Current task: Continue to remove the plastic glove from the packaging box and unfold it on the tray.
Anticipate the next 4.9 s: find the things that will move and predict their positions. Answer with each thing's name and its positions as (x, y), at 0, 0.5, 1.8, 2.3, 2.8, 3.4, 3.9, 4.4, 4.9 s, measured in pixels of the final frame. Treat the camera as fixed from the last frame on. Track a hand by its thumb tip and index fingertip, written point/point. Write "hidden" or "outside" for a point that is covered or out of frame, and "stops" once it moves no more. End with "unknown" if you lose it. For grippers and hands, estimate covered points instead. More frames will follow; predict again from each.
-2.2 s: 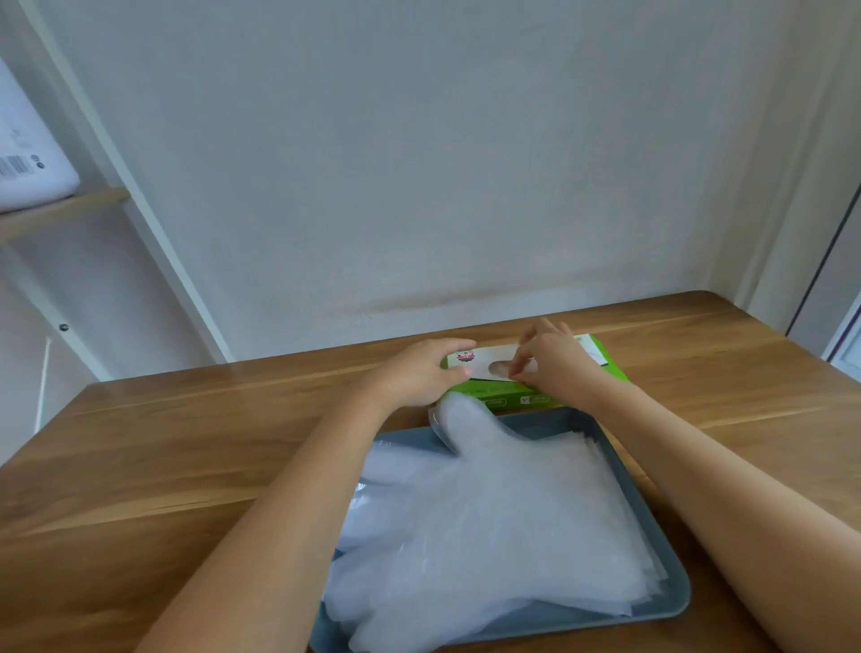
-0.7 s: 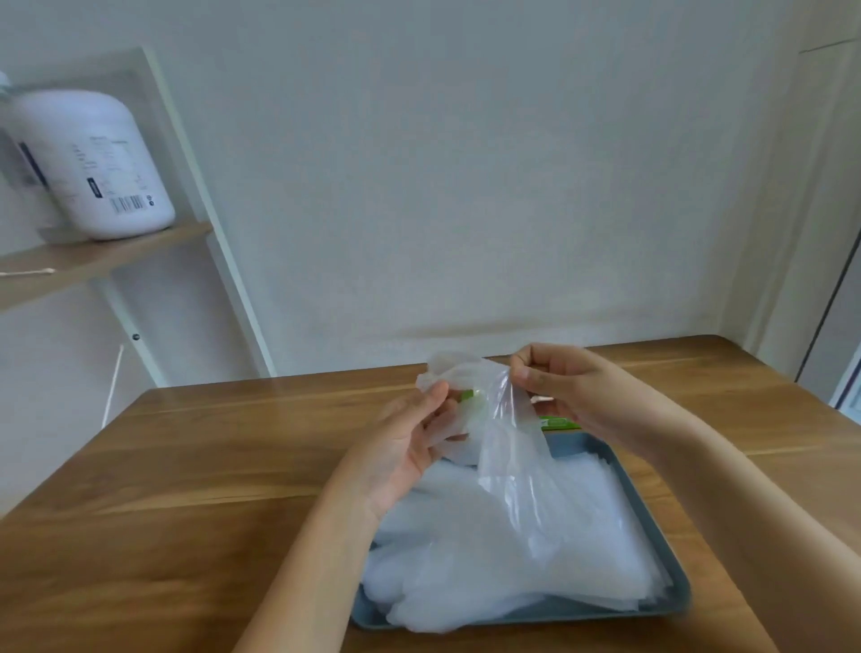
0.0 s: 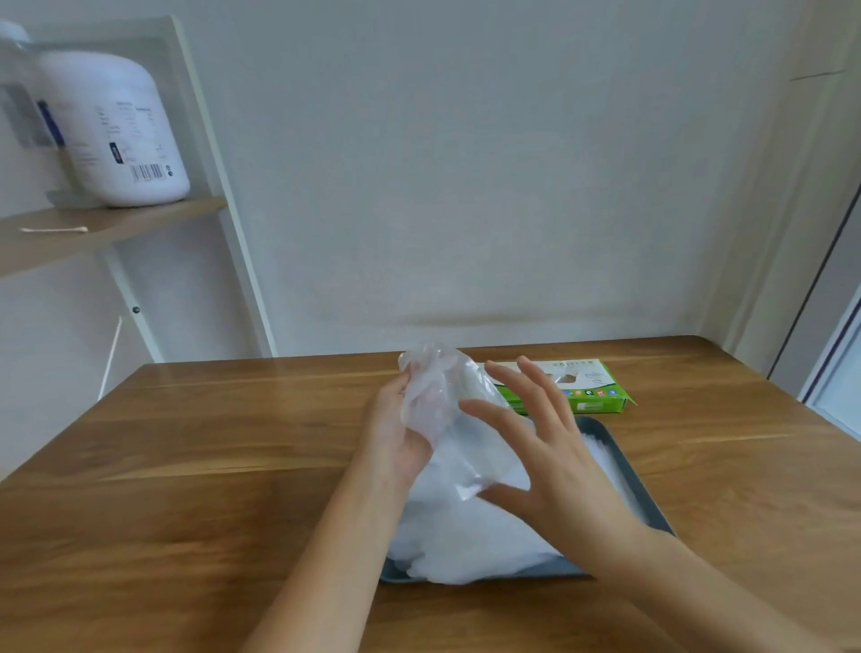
clear plastic glove: (455, 417) (499, 401) (480, 412) (473, 471) (513, 491) (509, 498) (513, 512) stops
left hand: (433, 370)/(449, 381) (426, 333)/(426, 334) (440, 388)/(454, 336) (431, 430)/(438, 404) (491, 411)/(497, 405) (549, 543)/(500, 434) (457, 548)/(444, 439) (480, 377)/(479, 351) (498, 398)/(499, 365)
right hand: (460, 486)/(455, 408) (536, 353)/(470, 357) (501, 326)/(475, 362) (527, 431)/(514, 448) (562, 452)/(567, 475) (549, 511)/(512, 458) (610, 535)/(548, 454) (531, 381)/(527, 381) (535, 386)/(530, 390)

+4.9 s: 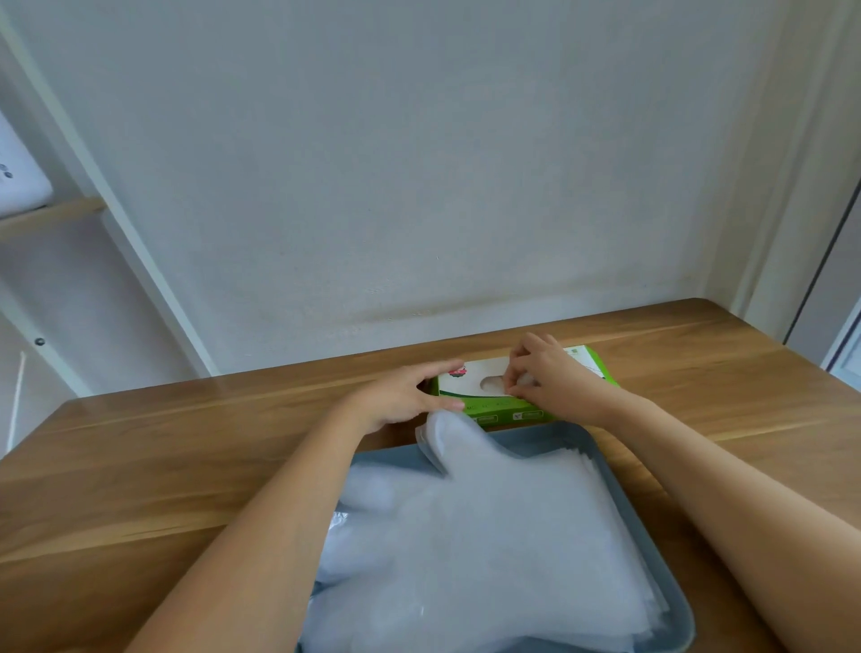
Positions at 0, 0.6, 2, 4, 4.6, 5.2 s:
clear plastic glove: hidden (534, 342) (406, 479) (435, 457) (447, 491) (476, 532)
left hand: (463, 406)/(465, 363) (465, 406)/(467, 363) (333, 410)/(344, 439) (201, 610)/(392, 447) (344, 469)/(350, 489) (360, 435)/(357, 441)
right hand: (508, 386)/(503, 391) (573, 305)/(560, 320) (427, 552)/(380, 404) (298, 254)/(377, 345) (492, 392)/(505, 446) (540, 464)/(571, 512)

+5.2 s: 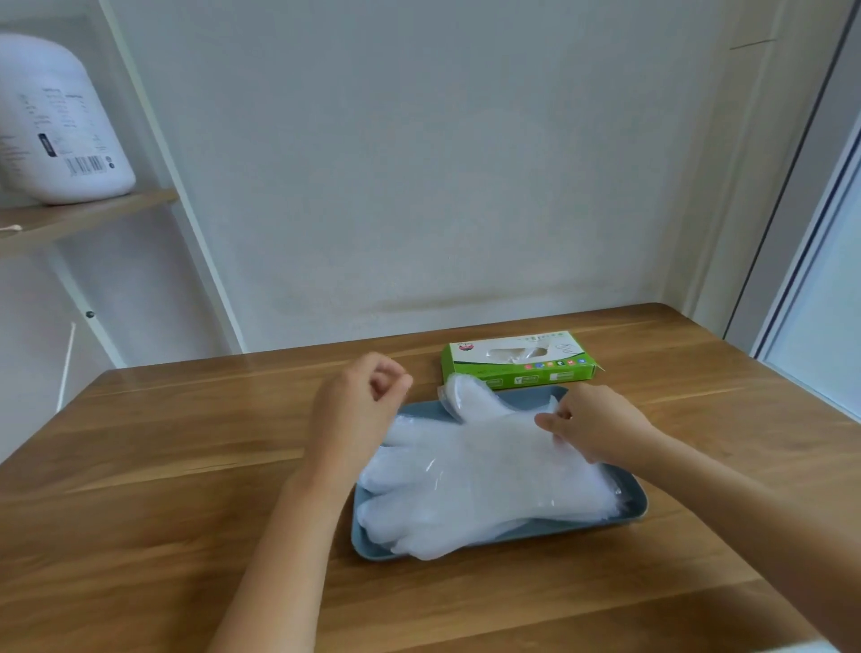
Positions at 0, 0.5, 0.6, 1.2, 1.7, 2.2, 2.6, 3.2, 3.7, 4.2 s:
clear plastic glove: (484, 471) (502, 470) (501, 470) (494, 472) (488, 477) stops
left hand: (409, 377)/(407, 381) (508, 485)/(492, 478) (509, 486)/(486, 479) (511, 480)/(488, 408) (456, 533)/(438, 419) (469, 368)/(440, 359) (474, 362)/(472, 341) (475, 377)/(472, 344) stops
right hand: (538, 409)/(561, 445) (527, 429)/(524, 411) (527, 443)/(509, 441) (491, 411)/(476, 376) (558, 515)/(506, 419) (517, 342)/(507, 337) (498, 359)/(499, 362) (507, 350)/(506, 350) (508, 359)/(509, 362) (570, 279)/(557, 287)

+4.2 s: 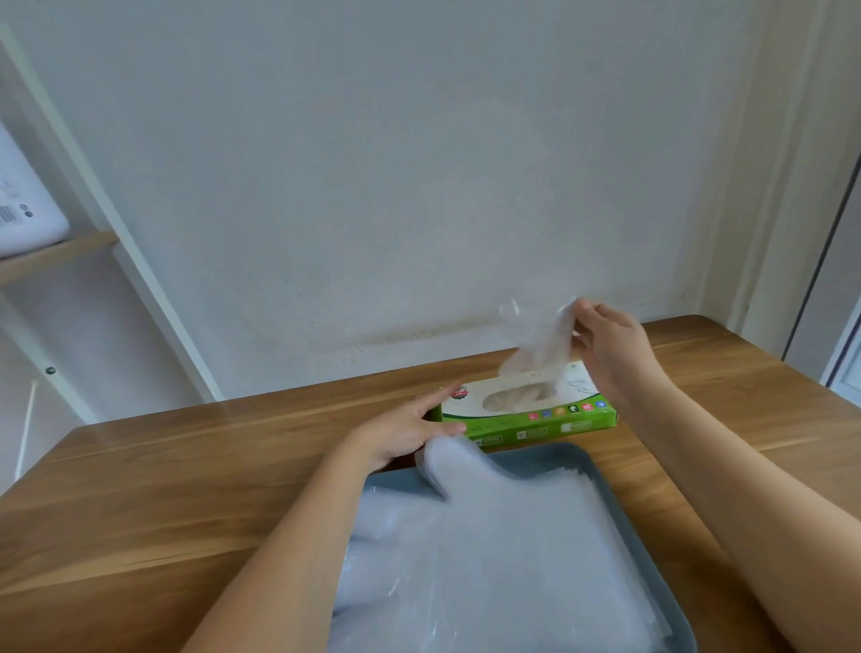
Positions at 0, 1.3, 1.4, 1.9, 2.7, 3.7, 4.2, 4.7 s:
clear plastic glove: (541, 343) (414, 482) (409, 476) (420, 431) (417, 451) (496, 552) (488, 561) (496, 552)
left hand: (470, 427)/(465, 382) (332, 409)/(351, 422) (333, 399)/(353, 420) (285, 444)/(356, 369) (332, 445)/(324, 491) (504, 597)/(488, 592) (493, 592)/(490, 603) (503, 597)/(505, 514)
right hand: (577, 302)/(561, 315) (469, 556)/(403, 448) (425, 548)/(378, 467) (398, 339)/(429, 395) (430, 343)/(439, 422) (550, 511)/(588, 549) (453, 510)/(444, 492) (469, 453)/(517, 478)

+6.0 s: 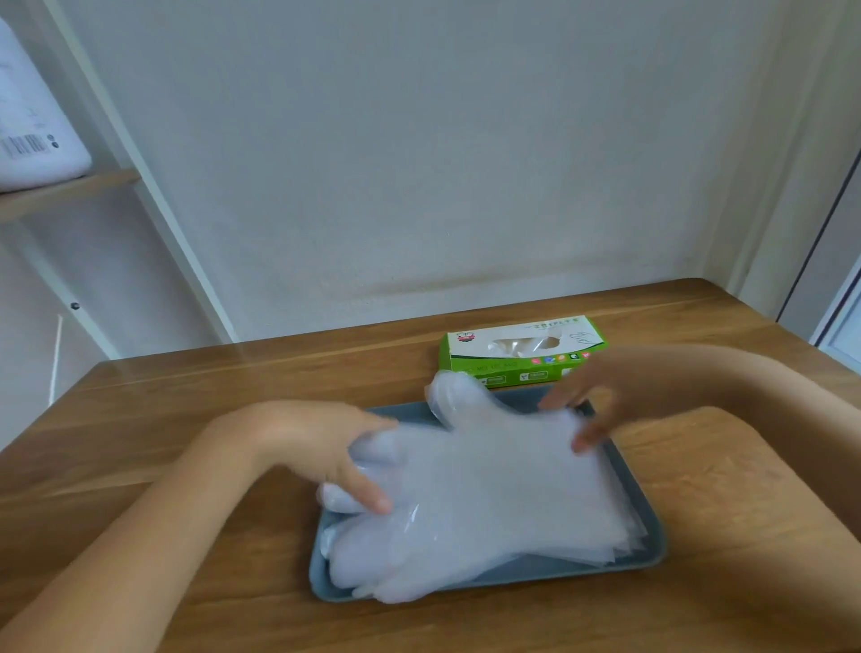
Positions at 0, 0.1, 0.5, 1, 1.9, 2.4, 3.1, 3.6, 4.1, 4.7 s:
clear plastic glove: hidden hidden hidden hidden (536, 341) (448, 433) (402, 423) (483, 358) (460, 385) (443, 462)
left hand: (396, 510)/(413, 427) (414, 424)/(411, 368) (468, 350)/(467, 314) (472, 364)/(477, 328) (445, 233)/(486, 277) (431, 342)/(420, 368) (347, 343)/(356, 359) (351, 321)/(359, 299) (389, 364)/(417, 374) (401, 425)/(416, 459)
right hand: (568, 452)/(531, 404) (538, 369)/(525, 359) (488, 346)/(489, 345) (510, 336)/(516, 350) (513, 267)/(501, 292) (483, 336)/(464, 366) (442, 394)/(430, 390) (394, 276)/(416, 275) (348, 297)/(373, 314) (507, 386)/(505, 408)

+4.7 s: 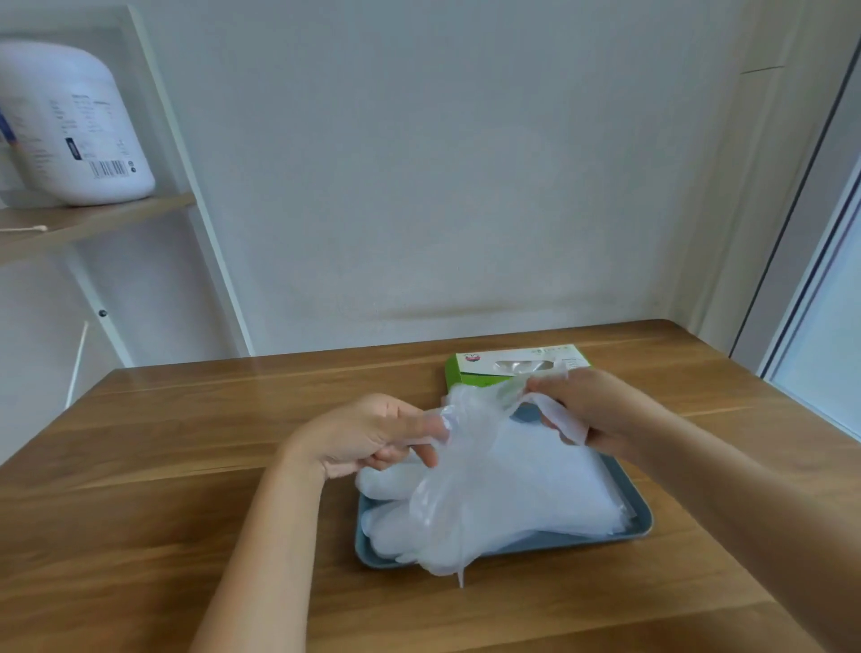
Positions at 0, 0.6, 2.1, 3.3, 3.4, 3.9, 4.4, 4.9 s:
clear plastic glove: (474, 451) (467, 462) (485, 479) (483, 485) (484, 485) (489, 483) (483, 486) (491, 488)
left hand: (447, 413)/(451, 448) (410, 397)/(415, 410) (399, 418)/(389, 418) (505, 501)/(441, 411) (504, 498)/(437, 411) (488, 533)/(435, 421) (483, 537)/(437, 422) (422, 515)/(404, 411)
right hand: (523, 392)/(524, 408) (520, 400)/(522, 420) (568, 448)/(557, 439) (497, 466)/(471, 427) (491, 478)/(473, 416) (512, 500)/(467, 404) (510, 530)/(480, 439) (546, 454)/(523, 414)

